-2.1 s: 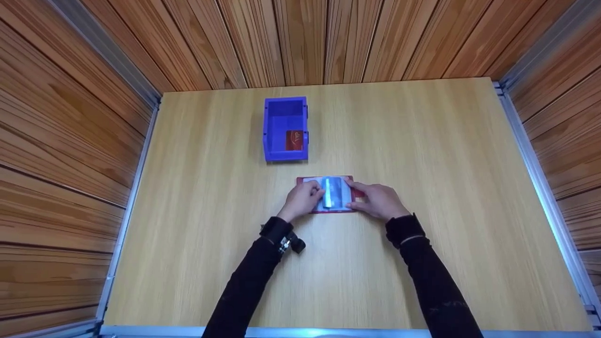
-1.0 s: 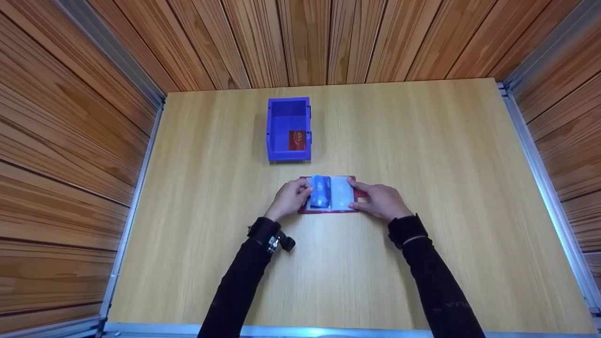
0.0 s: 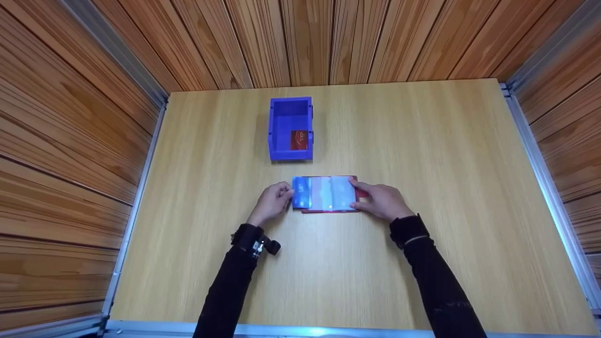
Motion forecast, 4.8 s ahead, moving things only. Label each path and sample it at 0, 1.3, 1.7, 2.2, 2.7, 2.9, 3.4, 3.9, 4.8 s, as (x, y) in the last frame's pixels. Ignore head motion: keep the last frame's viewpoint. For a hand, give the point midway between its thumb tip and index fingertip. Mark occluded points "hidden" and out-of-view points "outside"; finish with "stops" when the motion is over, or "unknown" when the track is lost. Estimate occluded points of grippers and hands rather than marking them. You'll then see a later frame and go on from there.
shiny blue card: (301, 192) (289, 135) (291, 131) (291, 133) (292, 137) (293, 139) stops
left hand: (297, 195) (286, 137) (290, 132) (292, 135) (291, 140) stops

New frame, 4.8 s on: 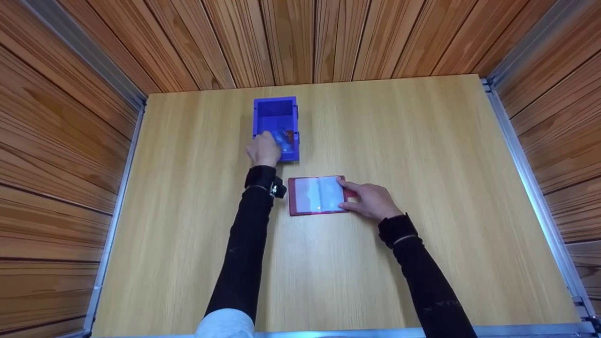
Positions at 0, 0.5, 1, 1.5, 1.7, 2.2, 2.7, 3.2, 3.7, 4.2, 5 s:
left hand: (277, 144) (280, 147) (307, 190) (308, 195) (307, 196) (307, 196) (309, 196) (308, 195) (309, 186) (307, 189) (300, 193)
right hand: (344, 195) (344, 195) (344, 195) (344, 194) (344, 195) (340, 195) (339, 194) (341, 187) (328, 199) (322, 198) (337, 194)

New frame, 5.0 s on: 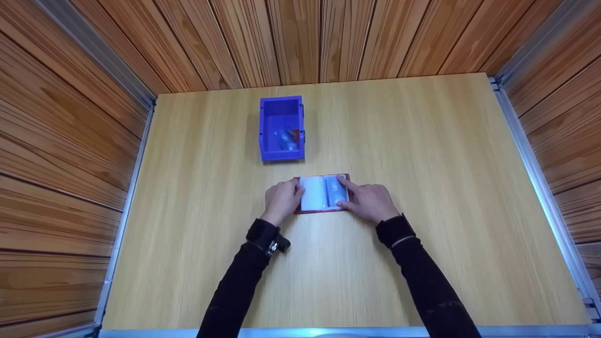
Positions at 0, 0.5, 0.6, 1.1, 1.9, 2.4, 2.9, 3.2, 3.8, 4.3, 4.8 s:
left hand: (305, 191) (305, 189) (305, 189) (309, 189) (327, 189) (328, 190) stops

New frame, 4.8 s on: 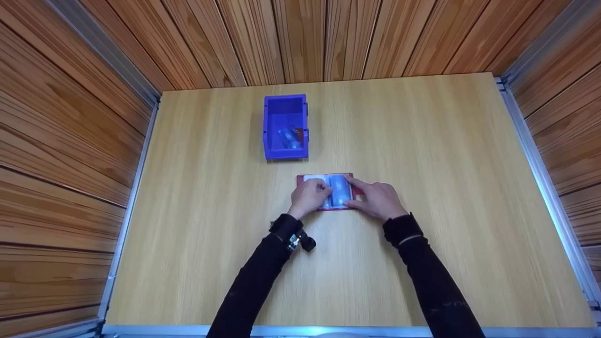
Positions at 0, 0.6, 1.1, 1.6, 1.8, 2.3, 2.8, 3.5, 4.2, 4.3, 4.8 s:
shiny blue card: (340, 191) (340, 191) (338, 190) (334, 190) (332, 190) (326, 188) (313, 176) (287, 142) (283, 135) stops
left hand: (334, 192) (335, 192) (334, 192) (330, 192) (328, 191) (322, 189) (308, 177) (284, 146) (283, 138) stops

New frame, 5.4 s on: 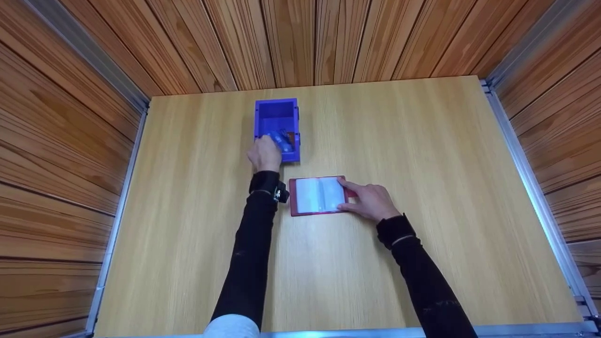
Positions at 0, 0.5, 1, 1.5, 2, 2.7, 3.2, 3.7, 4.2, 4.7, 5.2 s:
left hand: (277, 149) (279, 147) (292, 143) (316, 191) (315, 198) (315, 197) (315, 197) (316, 197) (315, 193) (319, 189) (305, 192)
right hand: (343, 195) (343, 195) (344, 195) (343, 195) (343, 195) (345, 194) (342, 194) (341, 193) (338, 189) (336, 205) (329, 198)

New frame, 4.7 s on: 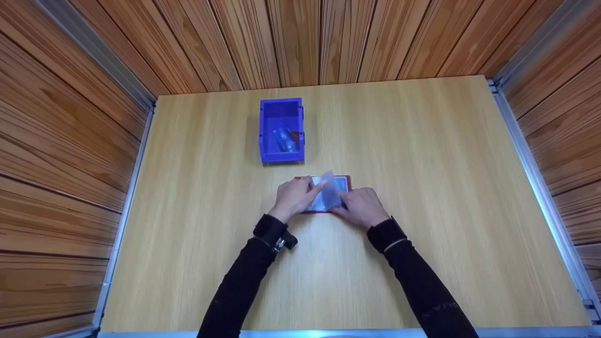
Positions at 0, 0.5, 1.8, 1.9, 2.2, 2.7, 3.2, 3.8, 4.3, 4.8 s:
left hand: (323, 189) (309, 191) (305, 192) (304, 193) (314, 191) (330, 191) stops
right hand: (340, 205) (333, 198) (349, 194) stops

